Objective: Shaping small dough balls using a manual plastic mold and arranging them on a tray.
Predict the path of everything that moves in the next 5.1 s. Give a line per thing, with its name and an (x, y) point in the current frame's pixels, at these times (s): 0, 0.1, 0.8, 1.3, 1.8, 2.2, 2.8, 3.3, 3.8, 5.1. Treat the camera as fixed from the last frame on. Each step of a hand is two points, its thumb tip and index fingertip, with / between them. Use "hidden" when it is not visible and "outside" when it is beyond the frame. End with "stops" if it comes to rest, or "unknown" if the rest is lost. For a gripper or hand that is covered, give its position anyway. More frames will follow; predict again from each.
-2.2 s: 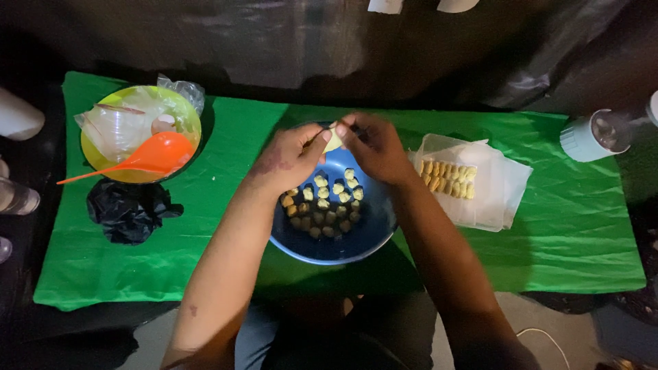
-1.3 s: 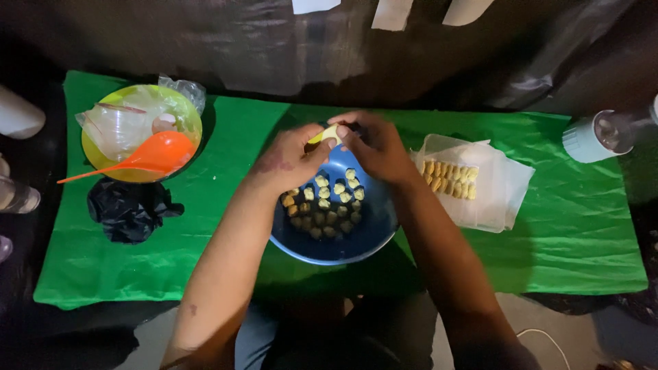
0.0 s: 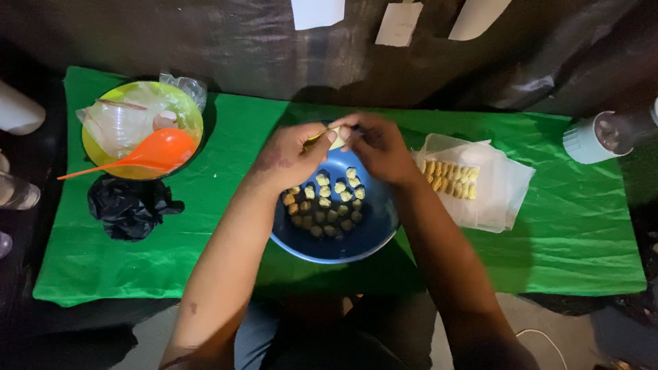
pale dough piece: (336, 138) (335, 138) (335, 128) (336, 128) (340, 134) (338, 131) (336, 135) (338, 124) (336, 123) (343, 131)
left hand: (332, 138)/(329, 156) (331, 139)/(329, 157) (333, 139)/(316, 157) (331, 139)/(325, 149) (332, 137)/(324, 153) (334, 138)/(327, 156) (327, 130)/(323, 159) (333, 138)/(316, 157) (334, 136)/(318, 147) (329, 135)/(328, 156)
right hand: (338, 132)/(330, 125) (337, 131)/(334, 123) (342, 130)/(336, 114) (345, 126)/(339, 114) (348, 125)/(339, 124) (346, 124)/(340, 119) (343, 127)/(337, 122) (343, 128)/(341, 114) (351, 122)/(348, 114) (355, 118)/(348, 116)

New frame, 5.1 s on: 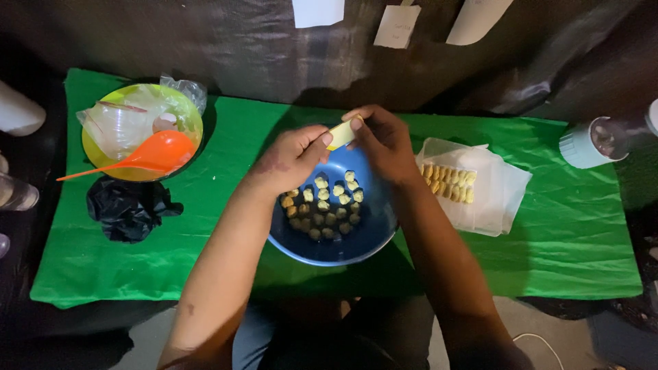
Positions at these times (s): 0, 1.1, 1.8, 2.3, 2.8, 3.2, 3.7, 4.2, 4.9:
yellow plastic paddle mold: (334, 140) (331, 136) (329, 138) (325, 138) (333, 137) (327, 133) (326, 137) (326, 129) (341, 125)
pale dough piece: (342, 134) (341, 131) (339, 134) (336, 135) (340, 132) (336, 128) (338, 132) (335, 123) (347, 118)
left hand: (328, 138)/(327, 159) (333, 145)/(322, 164) (334, 146)/(314, 167) (334, 147)/(313, 161) (328, 131)/(319, 162) (333, 139)/(309, 164) (341, 149)/(318, 166) (332, 143)/(317, 162) (328, 147)/(342, 143)
right hand: (354, 121)/(347, 119) (354, 121)/(348, 117) (354, 121)/(347, 118) (350, 125)/(344, 122) (355, 120)/(347, 117) (356, 119)/(342, 117) (354, 119)/(349, 118) (353, 122)/(349, 109) (370, 109)/(361, 102)

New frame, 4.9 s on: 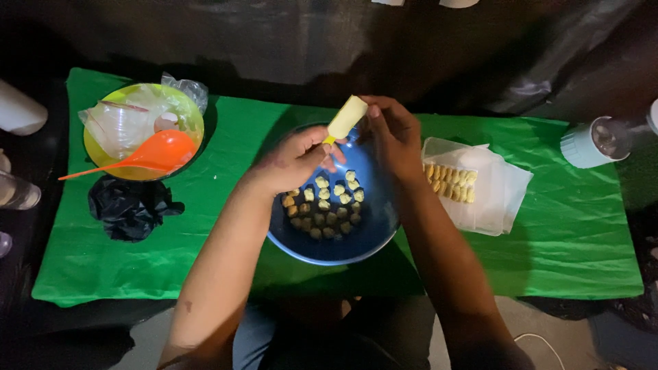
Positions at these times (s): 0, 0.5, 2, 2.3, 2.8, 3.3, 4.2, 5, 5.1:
yellow plastic paddle mold: (341, 124) (332, 130) (337, 140) (337, 138) (340, 136) (347, 135) (345, 133) (351, 131) (352, 131)
pale dough piece: (347, 117) (334, 120) (345, 121) (344, 118) (353, 116) (362, 108) (428, 202) (423, 205) (423, 205)
left hand: (328, 146)/(342, 143) (332, 160)/(339, 140) (336, 170)/(348, 156) (335, 168)/(346, 153) (334, 168)/(347, 154) (335, 168)/(348, 155) (332, 164)/(342, 153) (338, 163)/(348, 152) (338, 162)/(348, 152)
right hand: (371, 109)/(362, 102) (329, 145)/(336, 110) (341, 130)/(347, 99) (337, 135)/(346, 105) (354, 124)/(353, 107) (371, 108)/(364, 102) (440, 194)/(439, 185) (423, 200)/(427, 194) (424, 194)/(428, 192)

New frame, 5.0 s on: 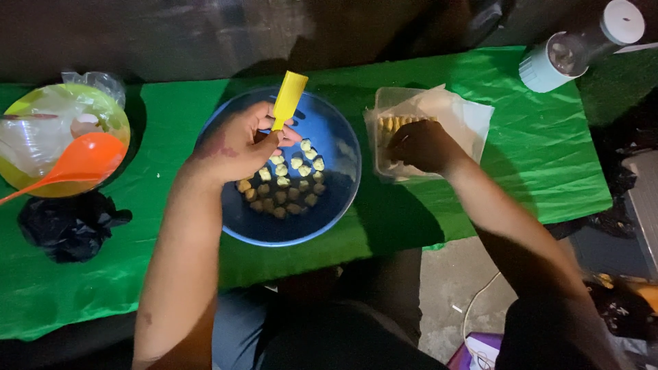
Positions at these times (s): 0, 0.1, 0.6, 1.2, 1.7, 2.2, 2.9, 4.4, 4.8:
yellow plastic paddle mold: (289, 98) (290, 97) (252, 69) (256, 82) (222, 61) (232, 78) (228, 80) stops
small pale dough ball: (305, 145) (305, 145) (305, 145) (279, 124) (248, 101) (265, 95) (250, 91) (257, 92) (258, 91)
left hand: (282, 136)/(292, 122) (281, 135)/(292, 122) (245, 87)/(261, 93) (252, 99)/(257, 95) (226, 76)/(231, 71) (254, 89)/(251, 90) (250, 94)/(249, 105) (248, 93)/(250, 95) (248, 91)/(249, 94)
right hand: (388, 157)/(391, 150) (387, 152)/(392, 148) (330, 144)/(317, 134) (301, 136)/(303, 142) (248, 116)/(237, 97) (260, 106)/(257, 82) (251, 99)/(247, 81) stops

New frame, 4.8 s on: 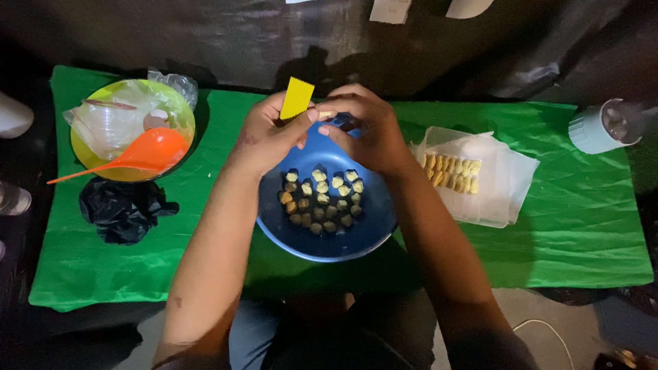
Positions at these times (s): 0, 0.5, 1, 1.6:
yellow plastic paddle mold: (296, 99) (299, 100) (306, 103) (314, 108)
small pale dough ball: (326, 114) (331, 111) (328, 118) (349, 103)
left hand: (316, 112)/(315, 115) (320, 115)/(316, 117) (319, 112)/(311, 136) (312, 108)/(316, 118)
right hand: (322, 123)/(317, 102) (326, 113)/(320, 101) (322, 124)/(326, 105) (358, 97)/(339, 102)

